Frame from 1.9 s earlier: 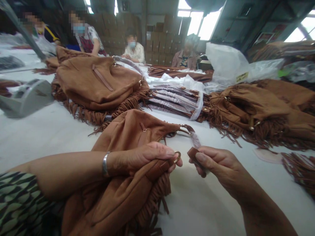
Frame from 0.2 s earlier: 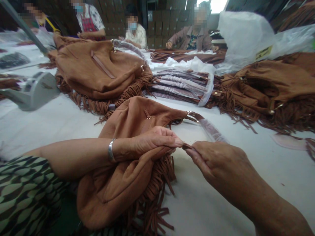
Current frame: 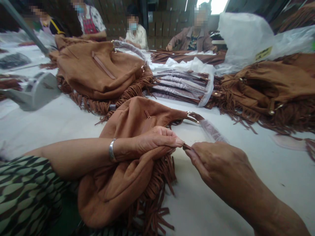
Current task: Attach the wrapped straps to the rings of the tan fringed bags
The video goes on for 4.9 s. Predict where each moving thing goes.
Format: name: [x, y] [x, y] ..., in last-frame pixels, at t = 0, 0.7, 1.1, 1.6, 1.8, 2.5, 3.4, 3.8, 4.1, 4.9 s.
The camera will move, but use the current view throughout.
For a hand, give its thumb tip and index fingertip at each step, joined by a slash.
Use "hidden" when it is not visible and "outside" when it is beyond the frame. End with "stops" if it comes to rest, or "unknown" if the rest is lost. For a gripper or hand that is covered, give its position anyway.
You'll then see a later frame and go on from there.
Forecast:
tan fringed bag: [131, 163] [129, 161] [128, 160] [127, 159] [126, 162] [127, 160] [119, 154] [127, 134] [129, 128] [129, 132]
plastic-wrapped strap: [212, 130] [206, 131] [204, 130] [203, 129] [201, 131] [194, 132] [213, 149] [216, 136] [198, 127] [200, 132]
left hand: [183, 143]/[179, 146] [183, 140]/[174, 146] [182, 138]/[172, 143] [184, 146]/[180, 152] [182, 153]/[181, 164] [178, 158]/[175, 171] [199, 190]/[177, 155] [196, 173]/[172, 154] [185, 159]/[169, 151] [184, 171]/[169, 156]
right hand: [191, 151]/[197, 160] [187, 149]/[193, 160] [184, 147]/[190, 159] [187, 150]/[190, 159] [186, 155]/[190, 167] [179, 165]/[182, 175] [196, 164]/[208, 180] [195, 149]/[205, 167] [186, 140]/[195, 155] [179, 150]/[193, 164]

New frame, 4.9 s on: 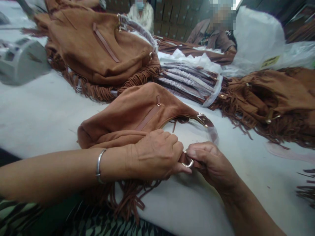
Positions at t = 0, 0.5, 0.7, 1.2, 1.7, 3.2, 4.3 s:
plastic-wrapped strap: [213, 134] [207, 132] [207, 134] [206, 133] [211, 134] [212, 138] [221, 133]
left hand: [192, 172]/[174, 153] [191, 172]/[175, 152] [192, 174]/[175, 154] [191, 164]/[179, 151] [190, 173]/[177, 158] [181, 156]/[176, 152] [186, 170]/[179, 156]
right hand: [187, 149]/[200, 165] [187, 146]/[195, 165] [189, 148]/[195, 166] [189, 145]/[190, 164] [188, 135]/[186, 146] [179, 138]/[177, 135] [193, 148]/[199, 161]

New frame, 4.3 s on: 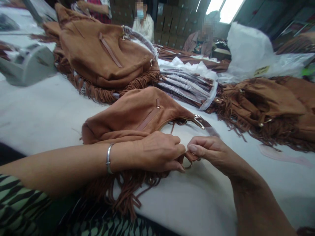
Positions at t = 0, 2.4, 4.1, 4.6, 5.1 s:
tan fringed bag: [135, 125] [141, 139] [107, 58] stops
plastic-wrapped strap: [213, 132] [207, 148] [143, 37] stops
tan fringed bag: [263, 108] [263, 108] [310, 86] [204, 56] [126, 136]
left hand: [182, 167]/[176, 154] [173, 138]/[173, 132] [181, 106]/[180, 83] unknown
right hand: [188, 146]/[193, 158] [262, 137]/[245, 134] unknown

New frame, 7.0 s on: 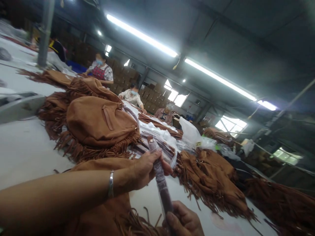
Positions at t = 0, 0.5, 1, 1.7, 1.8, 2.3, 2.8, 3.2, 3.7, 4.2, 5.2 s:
tan fringed bag: [98, 206] [98, 206] [98, 206] [95, 202] [96, 199] outside outside [100, 226] [99, 233] [102, 228] outside
plastic-wrapped strap: [162, 187] outside outside [165, 206] [164, 205] [172, 234] outside [172, 230] outside [174, 231] [181, 235]
left hand: [163, 150]/[162, 160] [198, 197]/[190, 219] [188, 203]/[186, 208] [145, 172]/[143, 168] [145, 174]/[144, 168] [156, 199]/[159, 178] [158, 204]/[163, 191] [159, 196]/[155, 185] [158, 205]/[156, 200] [159, 197]/[161, 185] [160, 204]/[156, 192]

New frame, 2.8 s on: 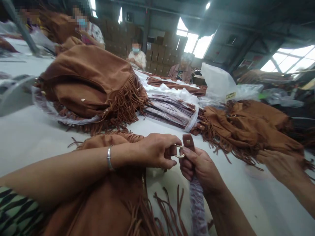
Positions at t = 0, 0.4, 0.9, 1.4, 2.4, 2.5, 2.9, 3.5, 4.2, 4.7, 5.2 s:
tan fringed bag: [103, 197] [104, 184] [106, 189] [105, 186] [103, 192] [103, 191] [103, 190] [102, 193] [99, 195] stops
plastic-wrapped strap: [197, 200] [191, 190] [199, 199] [194, 192] [204, 196] [204, 195] [205, 197] [202, 197] [200, 197] [199, 196] [196, 195]
left hand: [172, 163]/[178, 150] [173, 155]/[168, 145] [172, 164]/[170, 159] [173, 156]/[175, 144] [175, 163]/[170, 151] [175, 162]/[172, 149] [175, 163]/[173, 150] [175, 167]/[170, 152] [173, 169]/[172, 154] [171, 167]/[174, 157] [172, 166]/[174, 157]
right hand: [181, 146]/[183, 155] [176, 145]/[180, 153] [179, 149]/[184, 157] [177, 147]/[180, 156] [187, 147]/[183, 150] [184, 152]/[181, 150] [186, 151]/[185, 147] [184, 152]/[183, 147] [182, 153]/[181, 148] [180, 152]/[178, 150] [179, 152]/[177, 151]

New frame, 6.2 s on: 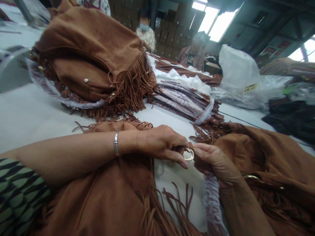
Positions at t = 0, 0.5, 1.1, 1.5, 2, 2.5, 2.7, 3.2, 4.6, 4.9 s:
tan fringed bag: [106, 187] [106, 187] [106, 188] [108, 183] [108, 173] [107, 177] stops
plastic-wrapped strap: [213, 197] [213, 197] [213, 198] [213, 196] [206, 187] [206, 189] [205, 188] [206, 188] [208, 191] [209, 193]
left hand: [190, 168]/[185, 155] [186, 170]/[181, 156] [183, 171]/[181, 157] [183, 170]/[184, 156] [181, 168]/[175, 153] [179, 172]/[174, 157] [180, 171]/[174, 156] [178, 170]/[172, 159] [180, 166]/[174, 154] [179, 171]/[175, 155]
right hand: [194, 149]/[188, 151] [193, 150]/[188, 152] [192, 153]/[187, 152] [194, 151]/[191, 153] [187, 149]/[183, 151] [187, 153]/[184, 153] [187, 154]/[183, 154] [189, 154]/[185, 153] [189, 151]/[184, 152] [188, 151]/[185, 153]

